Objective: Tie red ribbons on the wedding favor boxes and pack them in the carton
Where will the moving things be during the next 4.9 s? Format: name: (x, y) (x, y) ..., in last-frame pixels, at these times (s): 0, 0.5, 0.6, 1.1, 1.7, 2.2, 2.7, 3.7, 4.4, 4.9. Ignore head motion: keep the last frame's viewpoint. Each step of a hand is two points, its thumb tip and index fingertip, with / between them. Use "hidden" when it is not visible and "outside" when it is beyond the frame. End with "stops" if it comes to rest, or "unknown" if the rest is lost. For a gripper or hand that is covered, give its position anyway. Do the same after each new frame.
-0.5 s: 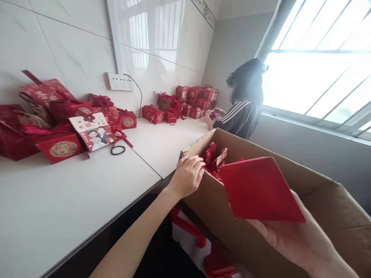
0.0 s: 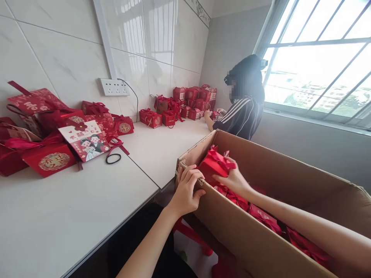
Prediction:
red favor box with gold emblem and ribbon bow: (216, 166) (212, 173) (202, 167) hidden hidden hidden hidden hidden hidden hidden
red favor box with gold emblem and ribbon bow: (51, 157) (51, 157) (51, 157) (42, 165) (55, 197) (73, 226) (91, 231) (95, 237) (90, 236) (93, 241)
left hand: (201, 189)/(204, 180) (200, 196)/(204, 175) (180, 197)/(186, 178) (3, 209)/(17, 198) outside (10, 212)/(47, 208) (67, 230)/(61, 216) (82, 226)/(83, 227) (85, 222)/(86, 228) (83, 227)/(83, 229)
right hand: (213, 174)/(223, 157) (207, 168)/(205, 160) (197, 156)/(195, 149) (31, 170)/(57, 150) (55, 209)/(61, 167) (99, 194)/(104, 188) (93, 208)/(116, 210) (112, 234)/(121, 243) outside (109, 213)/(133, 221)

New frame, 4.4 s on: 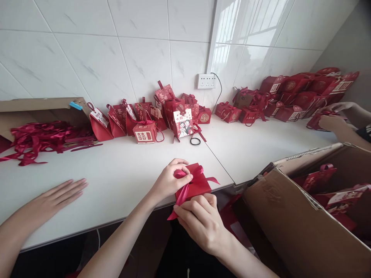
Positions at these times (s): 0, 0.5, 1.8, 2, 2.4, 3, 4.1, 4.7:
red favor box with gold emblem and ribbon bow: (192, 185) (191, 189) (192, 187) (193, 187) (194, 182) (203, 177) (195, 170) (193, 179)
left hand: (191, 175)/(190, 178) (192, 178)/(190, 179) (174, 176)/(172, 188) (175, 176)/(173, 188) (178, 177)/(176, 177) (193, 171)/(193, 176) (191, 170)/(190, 173) (192, 169)/(190, 172)
right hand: (180, 211)/(176, 210) (209, 177)/(223, 193) (203, 170)/(212, 181) (208, 169)/(214, 181) (190, 197)/(189, 184) (192, 193)/(184, 195) (192, 185)/(184, 189) (221, 165)/(216, 169)

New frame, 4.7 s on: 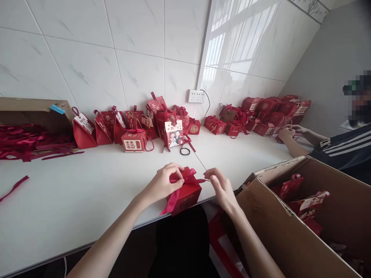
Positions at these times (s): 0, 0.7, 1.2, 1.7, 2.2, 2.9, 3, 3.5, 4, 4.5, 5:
left hand: (183, 181)/(181, 184) (184, 181)/(182, 185) (184, 181)/(182, 183) (184, 181)/(182, 184) (185, 181)/(183, 184) (185, 181)/(183, 184) (184, 180)/(182, 182) (173, 174)/(165, 182) (172, 178)/(168, 180) (175, 178)/(165, 190) (172, 178)/(165, 192)
right hand: (210, 176)/(205, 181) (203, 190)/(199, 193) (172, 223)/(171, 209) (172, 204)/(165, 211) (201, 180)/(209, 196) (200, 191)/(211, 207) (205, 192)/(214, 209) (182, 156)/(197, 173) (189, 171)/(199, 179) (198, 178)/(204, 191) (200, 178)/(204, 191)

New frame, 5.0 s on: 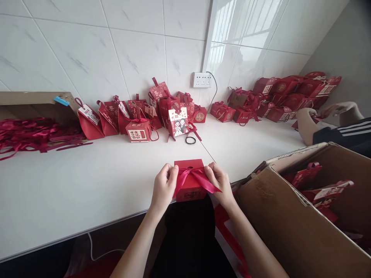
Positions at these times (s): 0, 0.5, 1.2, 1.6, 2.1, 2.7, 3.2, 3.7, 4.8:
red favor box with gold emblem and ribbon bow: (190, 180) (190, 181) (194, 176) (195, 173) (195, 175) (191, 180) (192, 181) (191, 185) (197, 178)
left hand: (177, 166)/(170, 179) (178, 164)/(169, 178) (189, 165)/(190, 170) (191, 171)/(190, 174) (190, 170)/(190, 174) (178, 160)/(175, 162) (160, 107)/(161, 113) (182, 162)/(174, 172) (181, 164)/(178, 173)
right hand: (206, 165)/(210, 178) (206, 164)/(211, 178) (175, 191)/(172, 187) (176, 186)/(173, 191) (175, 192)/(173, 195) (219, 173)/(219, 185) (324, 16)/outside (198, 139)/(200, 147) (211, 187)/(204, 157)

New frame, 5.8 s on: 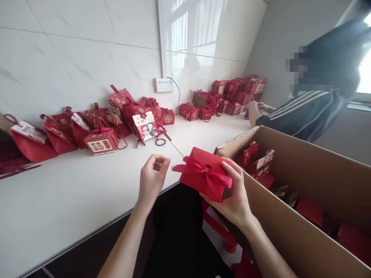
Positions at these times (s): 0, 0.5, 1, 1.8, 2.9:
red favor box with gold emblem and ribbon bow: (205, 175) (314, 185) (362, 195) (255, 156) (239, 161)
left hand: (171, 163)/(169, 168) (248, 183)/(251, 172) (249, 190)/(249, 174) (254, 191)/(248, 176) (255, 195)/(248, 176)
right hand: (206, 191)/(226, 163) (340, 189)/(288, 177) (360, 196)/outside (251, 162)/(266, 152) (237, 158)/(237, 159)

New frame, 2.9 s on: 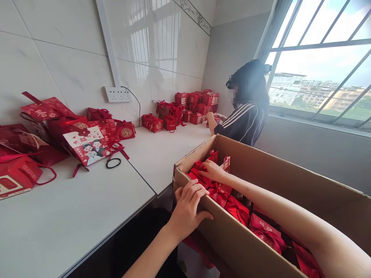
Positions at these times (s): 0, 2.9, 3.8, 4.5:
red favor box with cream label, bow and cord handle: (15, 176) (15, 176) outside (86, 230)
right hand: (200, 171)/(201, 171) (47, 208)/(61, 211) outside/(7, 164) (108, 217)/(128, 193)

